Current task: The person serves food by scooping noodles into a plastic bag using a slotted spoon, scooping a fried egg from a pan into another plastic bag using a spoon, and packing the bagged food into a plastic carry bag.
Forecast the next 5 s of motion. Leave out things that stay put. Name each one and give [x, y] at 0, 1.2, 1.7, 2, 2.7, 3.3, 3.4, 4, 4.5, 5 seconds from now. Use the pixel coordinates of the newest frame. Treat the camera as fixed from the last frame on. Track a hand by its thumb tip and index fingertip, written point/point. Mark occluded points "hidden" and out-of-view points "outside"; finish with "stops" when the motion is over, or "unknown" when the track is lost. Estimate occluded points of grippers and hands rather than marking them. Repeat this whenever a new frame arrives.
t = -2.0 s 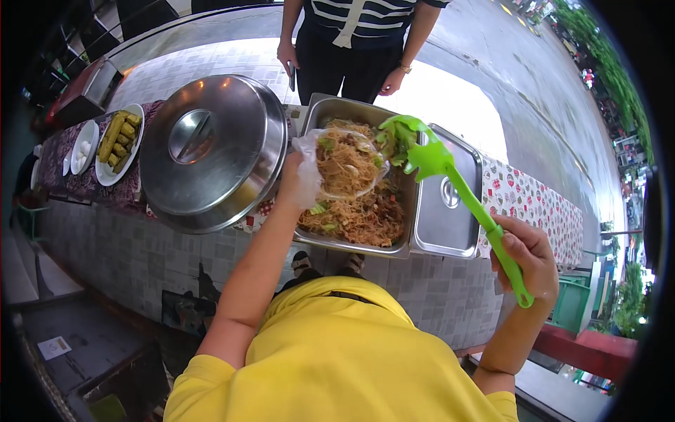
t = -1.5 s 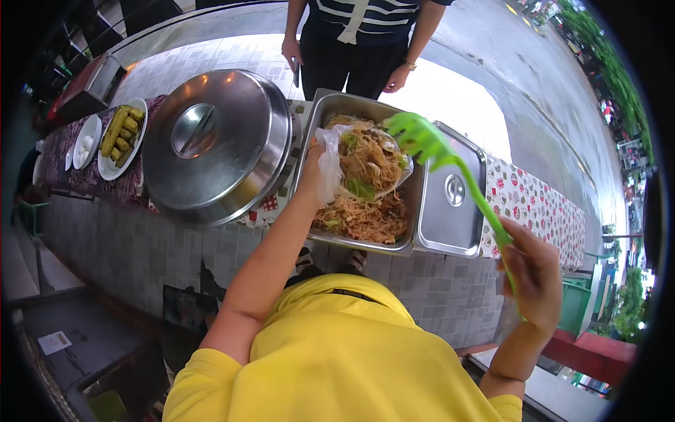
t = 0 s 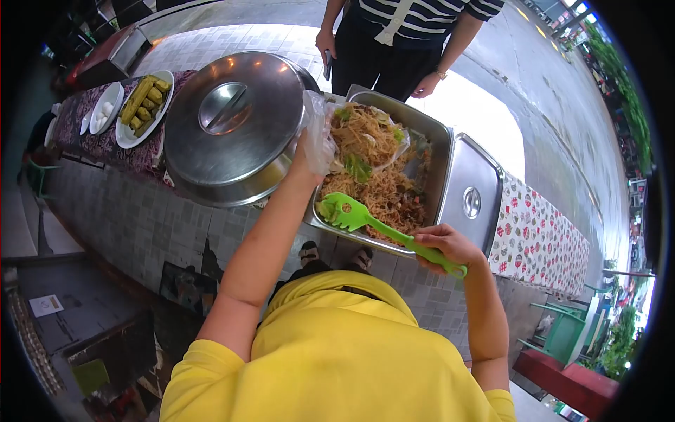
green slotted pasta spoon: [386, 230] [473, 184] [437, 216] [416, 222] stops
clear plastic bag of noodles: [359, 137] [402, 169] [360, 131] [384, 139] [410, 145] [407, 141] [410, 139] [413, 147] [422, 152] [415, 149]
small white patterned bowl: [371, 142] [431, 172] [391, 135] [421, 140] [446, 141] [431, 125] [431, 122] [428, 124] [441, 133] [444, 138]
left hand: [327, 114]/[319, 103] [384, 135]/[395, 138] [320, 104]/[332, 97] [349, 118]/[364, 112] [381, 136]/[390, 130] [374, 134]/[386, 132] [374, 136]/[386, 135] [389, 154]/[382, 136] [393, 171]/[387, 154] [374, 157]/[367, 153]
right hand: [420, 238]/[408, 241] [505, 247]/[509, 219] [450, 248]/[451, 236] [425, 246]/[433, 239] [426, 196]/[432, 190] [410, 226]/[424, 219] [401, 205]/[402, 198] [411, 181]/[407, 176] [433, 176]/[431, 172] [425, 175]/[420, 179]

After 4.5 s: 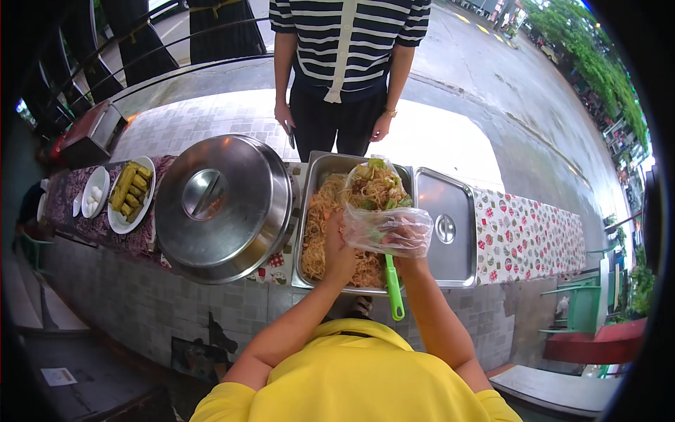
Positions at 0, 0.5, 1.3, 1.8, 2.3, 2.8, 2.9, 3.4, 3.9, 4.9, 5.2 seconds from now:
clear plastic bag of noodles: [380, 203] [374, 201] [383, 209] [276, 210] [207, 193] [175, 185] [176, 180] [162, 166] [168, 203] [386, 372] [215, 218]
small white patterned bowl: [376, 195] [376, 198] [385, 221] [261, 218] [189, 207] stops
left hand: [358, 227]/[350, 212] [339, 218]/[333, 215] [348, 200]/[345, 193] [241, 202]/[249, 190] [181, 179]/[180, 171] [160, 157]/[164, 151] [156, 147]/[161, 142] [131, 145]/[137, 89] [182, 189]/[193, 182] [312, 317]/[338, 332] [217, 198]/[234, 196]
right hand: [395, 221]/[393, 217] [387, 222]/[385, 226] [405, 228]/[401, 212] [304, 206]/[300, 194] [246, 189]/[241, 161] [205, 146]/[202, 145] [204, 127]/[201, 127] [146, 131]/[158, 121] [145, 125]/[161, 121] [238, 202]/[239, 189] [259, 189]/[260, 180]

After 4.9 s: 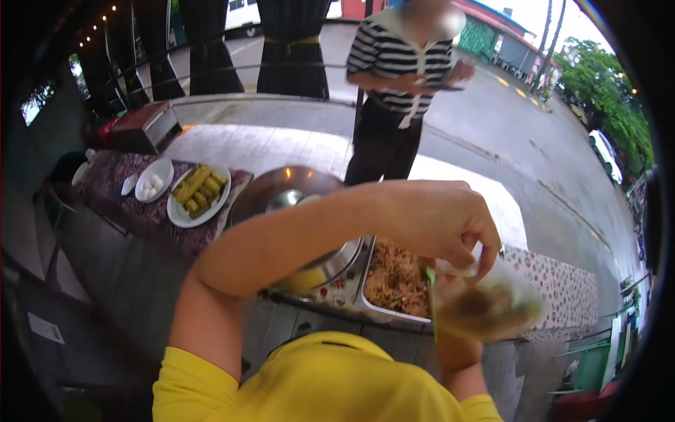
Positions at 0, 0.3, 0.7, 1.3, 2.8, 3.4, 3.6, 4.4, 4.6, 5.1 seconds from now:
green slotted pasta spoon: [432, 295] [432, 295] [432, 295] [432, 295] [452, 278] [473, 256] [489, 252] [500, 236] [457, 235] [430, 231]
clear plastic bag of noodles: [488, 304] [358, 223] [325, 218] [324, 204] [308, 207] stops
rectangular steel tray lid: [480, 270] [480, 270] [480, 270] [480, 270] [480, 270] [480, 270] [482, 275] [489, 264] [439, 261] [411, 257]
left hand: [458, 266]/[467, 277] [366, 205]/[377, 207] [320, 191]/[328, 184] [312, 185]/[304, 172] [304, 193]/[306, 181] [308, 198]/[308, 193] [307, 201]/[304, 194] [306, 211]/[303, 192] [306, 214]/[305, 182] [301, 217]/[300, 178]
right hand: [402, 207]/[400, 200] [391, 207]/[393, 201] [334, 209]/[334, 205] [319, 189]/[325, 178] [458, 314]/[466, 308] [480, 290]/[483, 285] [482, 277]/[489, 276] [487, 259]/[494, 262] [442, 255]/[451, 259] [411, 251]/[422, 255]

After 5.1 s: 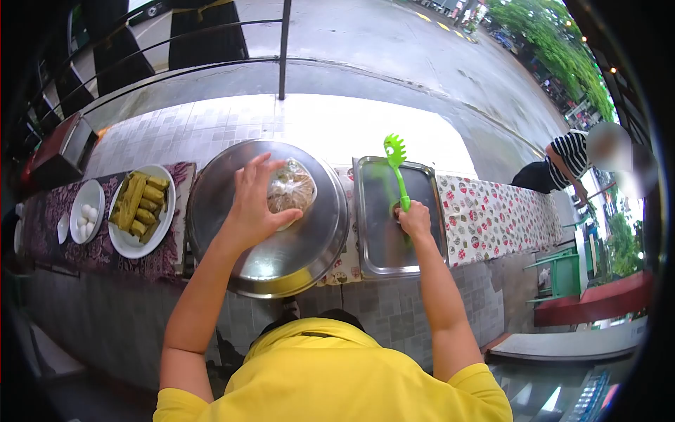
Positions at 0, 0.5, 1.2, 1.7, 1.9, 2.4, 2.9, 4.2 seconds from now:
green slotted pasta spoon: [400, 179] [389, 232] [292, 288] [284, 264] [300, 262] [300, 262] hidden hidden
clear plastic bag of noodles: [290, 190] [290, 190] [290, 190] [290, 190] [290, 190] [290, 190] [374, 158] [408, 216]
small white patterned bowl: [289, 198] [289, 198] [289, 198] [289, 198] [289, 198] [289, 198] [279, 193] [164, 227]
left hand: [294, 212]/[280, 164] [167, 335]/[169, 333] [212, 383]/[212, 382] [221, 370]/[219, 367] [218, 366]/[217, 365] [240, 338]/[237, 335] [256, 194]/[240, 182] [132, 224]/[133, 225]
right hand: [398, 209]/[408, 209] [370, 292]/[376, 294] [289, 310]/[292, 304] [278, 279]/[282, 271] [282, 316]/[285, 310] [290, 229]/[307, 212] [379, 167]/[379, 152] [327, 270]/[329, 270]

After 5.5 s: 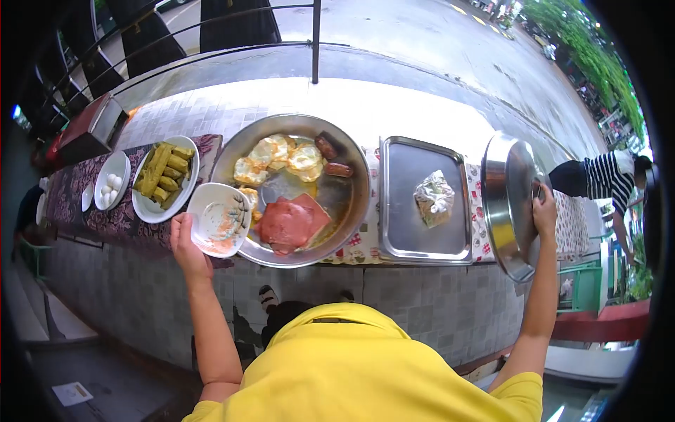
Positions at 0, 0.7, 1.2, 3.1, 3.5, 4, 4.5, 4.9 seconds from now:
small white patterned bowl: [218, 219] [185, 249] [187, 257] [428, 200] [409, 220] stops
large round steel lid: [517, 206] [504, 212] [500, 216] [502, 221] stops
left hand: [183, 216]/[189, 215] [157, 263]/[161, 251] [153, 278]/[155, 266] [206, 349]/[203, 340] [141, 318]/[141, 311] [66, 274]/[67, 273] [29, 217]/[30, 219] [38, 189]/[39, 191]
right hand: [539, 198]/[542, 182] [516, 206]/[517, 192] [510, 207]/[514, 195] [424, 216]/[430, 214] [426, 222]/[446, 229] [188, 297]/[194, 302] [90, 212]/[94, 214] [82, 224]/[85, 227]

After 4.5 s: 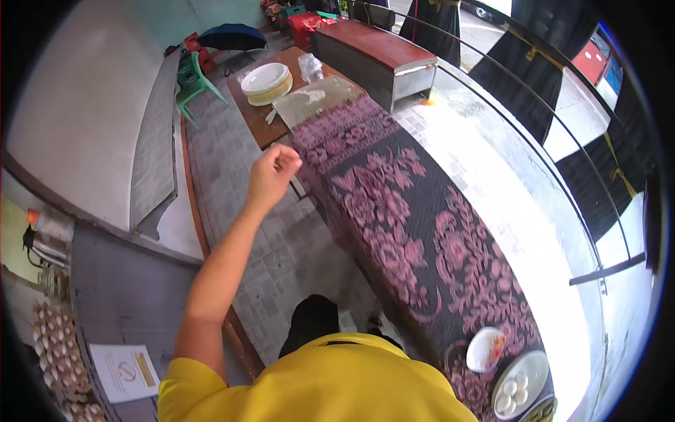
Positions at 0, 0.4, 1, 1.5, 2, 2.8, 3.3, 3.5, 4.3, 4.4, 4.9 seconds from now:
empty clear plastic bag: [310, 69] [310, 69] [326, 17] [319, 320] outside hidden hidden hidden outside outside outside
left hand: [301, 159]/[296, 162] [303, 67]/[300, 70] [308, 26]/[311, 27] [290, 298]/[300, 283] outside unknown
right hand: [422, 291]/[422, 295] [370, 252]/[370, 258] [281, 260]/[280, 265] [317, 342]/[326, 342] outside unknown

